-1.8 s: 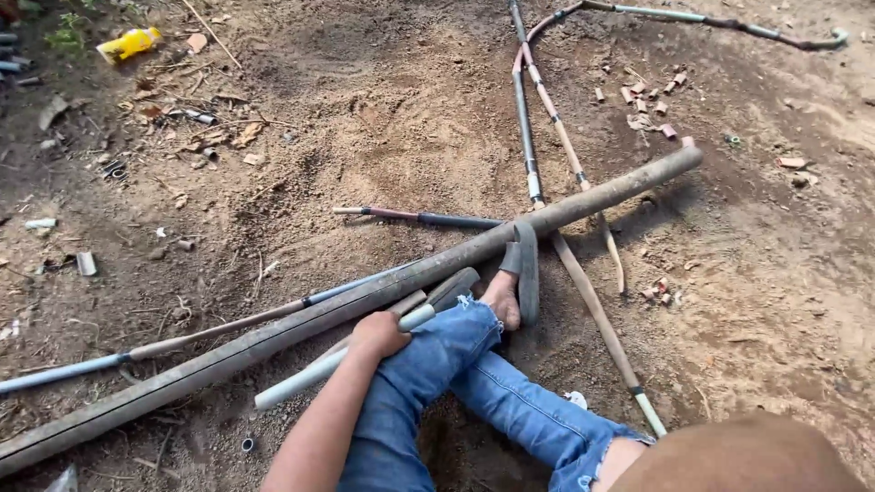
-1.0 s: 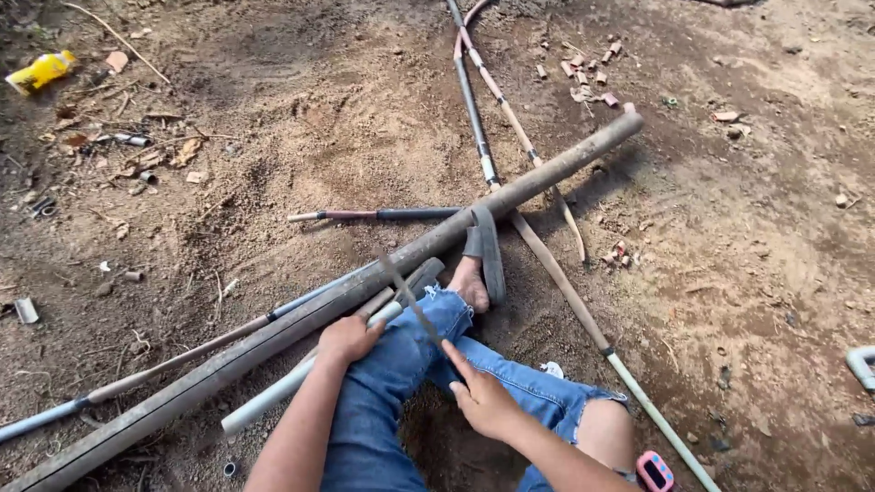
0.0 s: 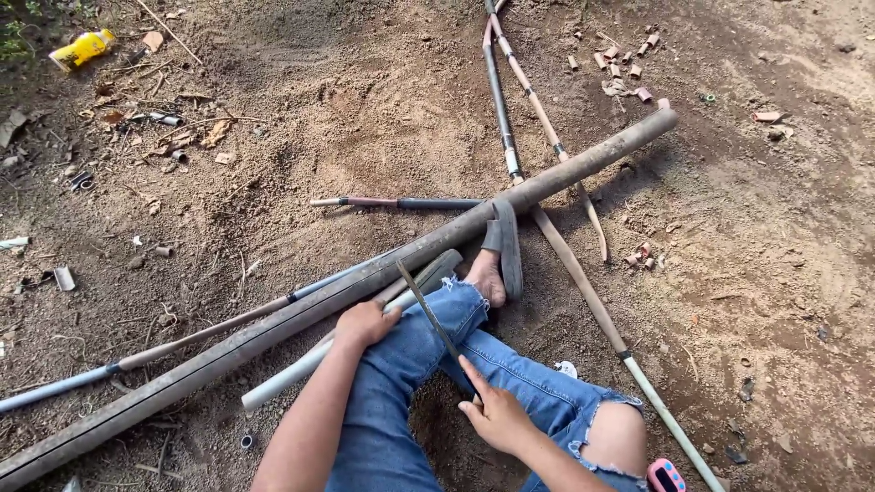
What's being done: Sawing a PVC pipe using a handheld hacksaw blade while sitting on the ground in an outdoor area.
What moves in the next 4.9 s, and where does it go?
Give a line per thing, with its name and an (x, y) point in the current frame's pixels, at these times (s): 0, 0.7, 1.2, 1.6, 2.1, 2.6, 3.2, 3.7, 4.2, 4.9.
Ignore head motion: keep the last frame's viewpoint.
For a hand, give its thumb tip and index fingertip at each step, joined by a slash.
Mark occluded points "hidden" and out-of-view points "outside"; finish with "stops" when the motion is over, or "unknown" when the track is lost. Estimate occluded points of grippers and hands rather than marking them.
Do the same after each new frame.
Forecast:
hacksaw blade with dark handle: (437, 328) (439, 335) (434, 335) (429, 344) (423, 341) (424, 342) (427, 339) (430, 337) (427, 335) (418, 331)
left hand: (398, 311)/(380, 314) (398, 310)/(381, 309) (401, 327)/(386, 315) (397, 326)/(385, 316) (398, 327)/(384, 316) (394, 325)/(376, 318) (398, 327)/(378, 313) stops
right hand: (464, 403)/(463, 355) (463, 412)/(462, 360) (466, 418)/(463, 367) (460, 424)/(455, 371) (462, 423)/(456, 367) (460, 425)/(454, 371) (454, 424)/(454, 368) (455, 420)/(454, 364) (458, 416)/(453, 363) (443, 407)/(441, 351)

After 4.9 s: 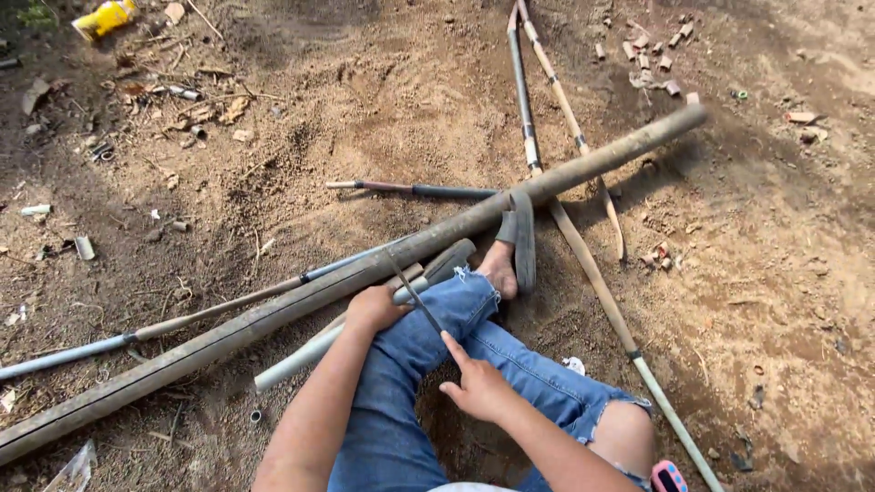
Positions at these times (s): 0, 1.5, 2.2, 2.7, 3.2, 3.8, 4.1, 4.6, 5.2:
right hand: (449, 390)/(449, 334) (455, 416)/(456, 355) (445, 387)/(445, 331) (444, 398)/(448, 340) (448, 405)/(451, 346) (440, 398)/(443, 340) (451, 414)/(454, 355) stops

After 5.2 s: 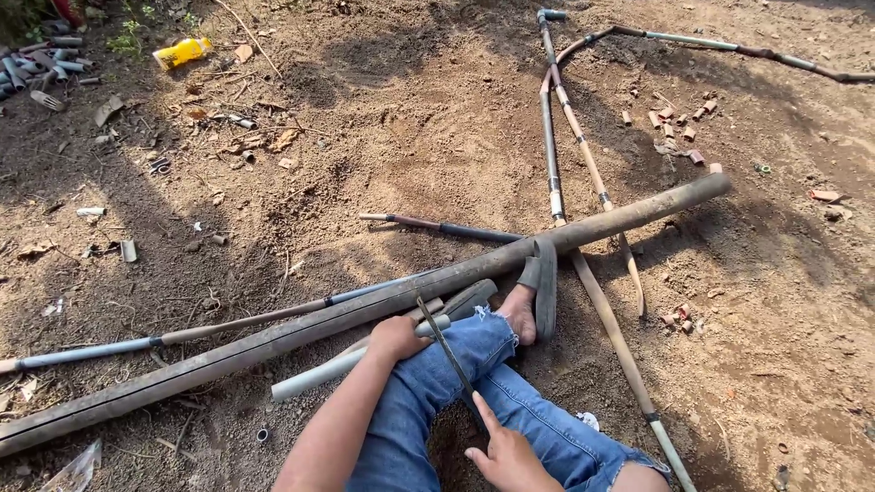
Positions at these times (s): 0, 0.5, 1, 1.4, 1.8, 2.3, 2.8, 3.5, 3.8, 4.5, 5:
right hand: (471, 452)/(480, 390) (465, 449)/(474, 387) (459, 438)/(467, 377) (457, 435)/(465, 375) (472, 461)/(482, 398) (475, 460)/(482, 397) (471, 454)/(477, 392) (470, 451)/(478, 390) (462, 441)/(468, 380) (470, 455)/(477, 394) (473, 453)/(478, 392)

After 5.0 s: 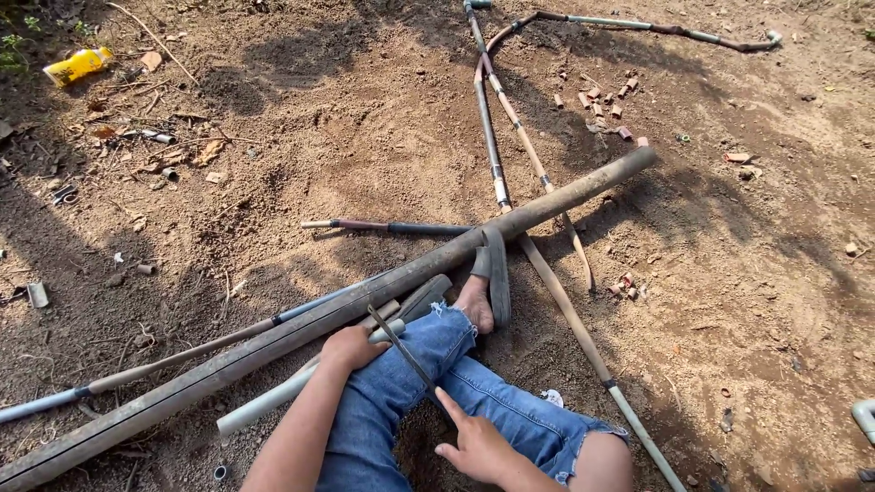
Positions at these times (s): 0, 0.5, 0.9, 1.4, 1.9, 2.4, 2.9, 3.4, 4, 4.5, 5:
hacksaw blade with dark handle: (414, 365) (413, 362) (400, 352) (400, 352) (406, 358) (407, 361) (408, 369) (416, 375) (420, 365) (413, 362) (420, 359)
left hand: (388, 346)/(366, 347) (389, 346)/(366, 345) (386, 345)/(364, 348) (386, 345)/(365, 347) (386, 346)/(365, 347) (388, 347)/(366, 348) (388, 349)/(366, 353) (387, 346)/(366, 348) (384, 338)/(377, 327) (382, 336)/(368, 340) (388, 349)/(373, 340)
right hand: (441, 447)/(440, 386) (439, 444)/(440, 383) (422, 430)/(421, 370) (422, 435)/(422, 373) (431, 437)/(430, 376) (430, 448)/(429, 385) (433, 457)/(433, 393) (440, 461)/(443, 398) (454, 441)/(451, 391) (455, 426)/(451, 389) (469, 428)/(453, 384)

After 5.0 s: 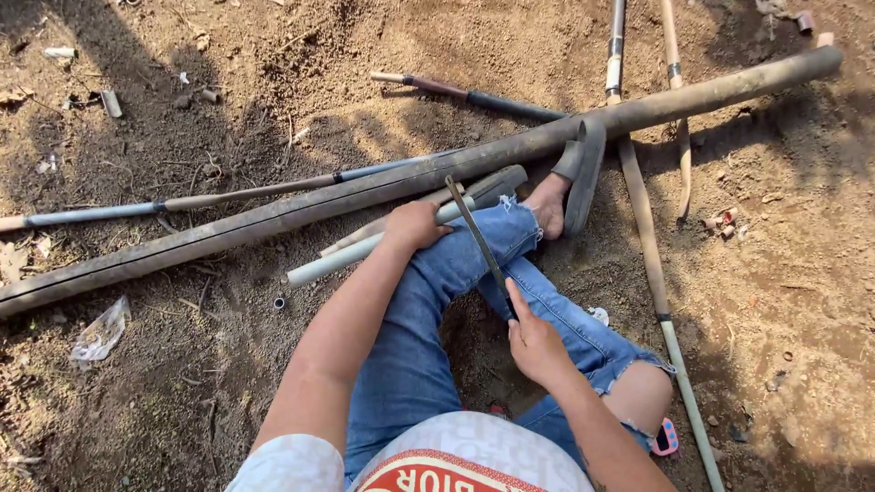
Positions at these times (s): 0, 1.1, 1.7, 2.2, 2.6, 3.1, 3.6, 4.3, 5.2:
hacksaw blade with dark handle: (483, 246) (469, 238) (467, 240) (468, 239) (470, 249) (471, 256) (465, 244) (472, 253) (465, 242)
right hand: (520, 322)/(513, 278) (484, 325)/(495, 269) (478, 318)/(492, 262) (479, 323)/(494, 266) (480, 339)/(497, 281) (479, 336)/(496, 279) (477, 331)/(490, 272) (481, 336)/(498, 278) (471, 323)/(488, 264)

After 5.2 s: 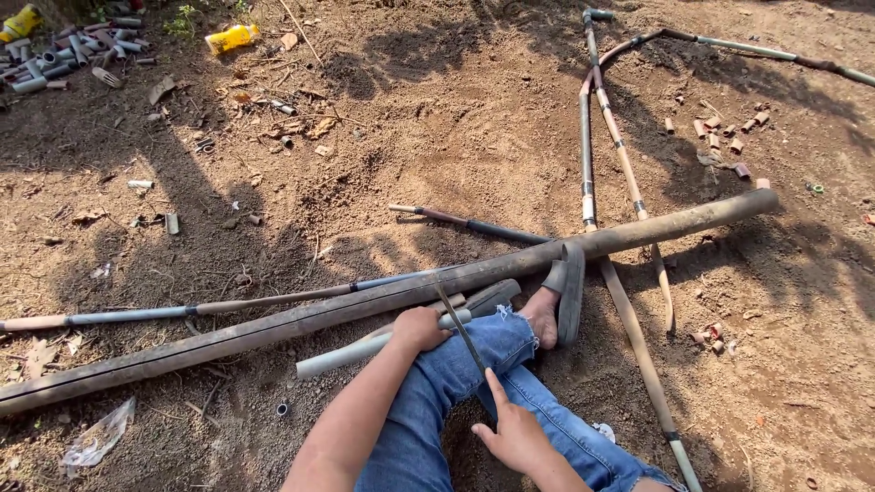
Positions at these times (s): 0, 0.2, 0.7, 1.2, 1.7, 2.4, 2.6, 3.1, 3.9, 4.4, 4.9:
right hand: (478, 430)/(494, 369) (488, 457)/(505, 393) (487, 444)/(502, 380) (480, 438)/(494, 374) (471, 425)/(484, 363) (483, 441)/(494, 378) (481, 441)/(495, 377) (487, 450)/(502, 387) (476, 425)/(488, 364) (484, 441)/(496, 378) (489, 447)/(500, 383)

